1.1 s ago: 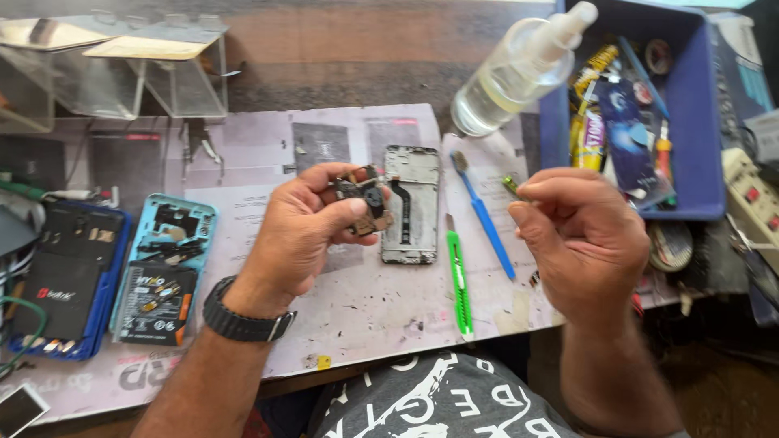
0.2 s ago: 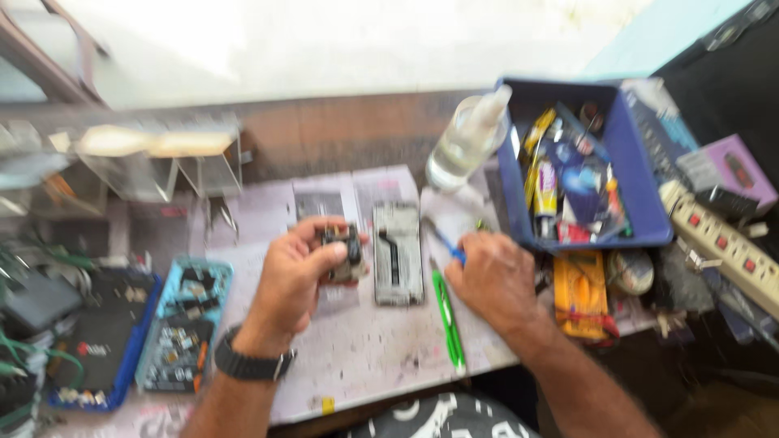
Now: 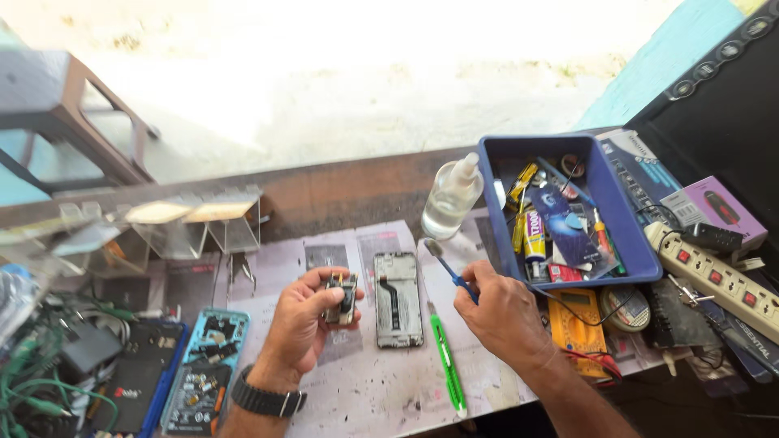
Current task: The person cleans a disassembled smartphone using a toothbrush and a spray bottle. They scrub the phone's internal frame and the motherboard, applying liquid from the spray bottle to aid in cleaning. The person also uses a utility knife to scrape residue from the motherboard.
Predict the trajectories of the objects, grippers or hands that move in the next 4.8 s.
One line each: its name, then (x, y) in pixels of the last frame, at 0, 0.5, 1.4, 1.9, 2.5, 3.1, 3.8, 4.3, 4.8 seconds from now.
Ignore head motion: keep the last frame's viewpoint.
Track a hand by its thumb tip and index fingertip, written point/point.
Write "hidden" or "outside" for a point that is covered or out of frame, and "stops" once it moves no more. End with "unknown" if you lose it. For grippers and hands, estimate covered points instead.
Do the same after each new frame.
small phone motherboard: (340, 299) hidden hidden hidden (416, 184) (361, 308) (343, 317) (342, 319) (333, 310)
blue toothbrush: (459, 280) (516, 232) (515, 185) (480, 243) (475, 248) (432, 293) (403, 300) (398, 305) (355, 337)
left hand: (341, 291)/(348, 276) (391, 193)/(397, 187) (439, 165)/(433, 171) (467, 163)/(450, 166) (439, 157)/(437, 162) (361, 303)/(373, 288) (339, 318)/(351, 298) (340, 319)/(353, 300) (330, 315)/(341, 297)
right hand: (460, 290)/(469, 278) (497, 221)/(498, 206) (508, 189)/(494, 184) (485, 233)/(477, 196) (487, 238)/(472, 201) (433, 311)/(424, 280) (418, 316)/(394, 291) (422, 328)/(390, 297) (371, 354)/(344, 322)

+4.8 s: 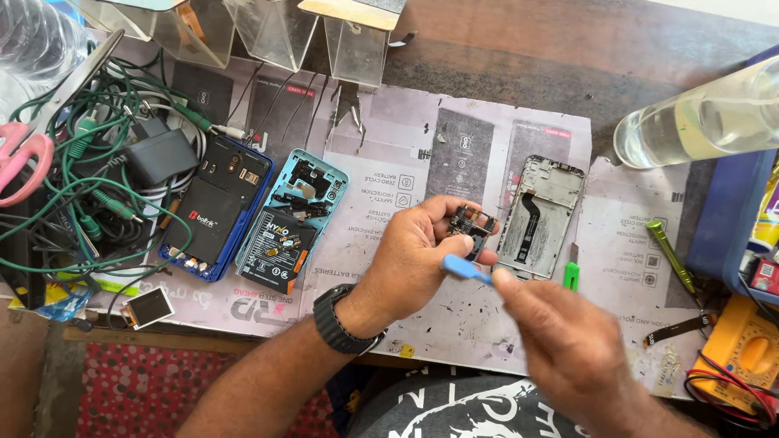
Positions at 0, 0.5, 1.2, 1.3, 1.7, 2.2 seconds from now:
blue toothbrush: (502, 285) (538, 264) (563, 253) (553, 258) (553, 260) (612, 228)
right hand: (514, 310)/(504, 269) (539, 298)/(530, 258) (579, 291)/(557, 243) (581, 290)/(557, 242) (575, 289)/(555, 245) (620, 262)/(631, 217)

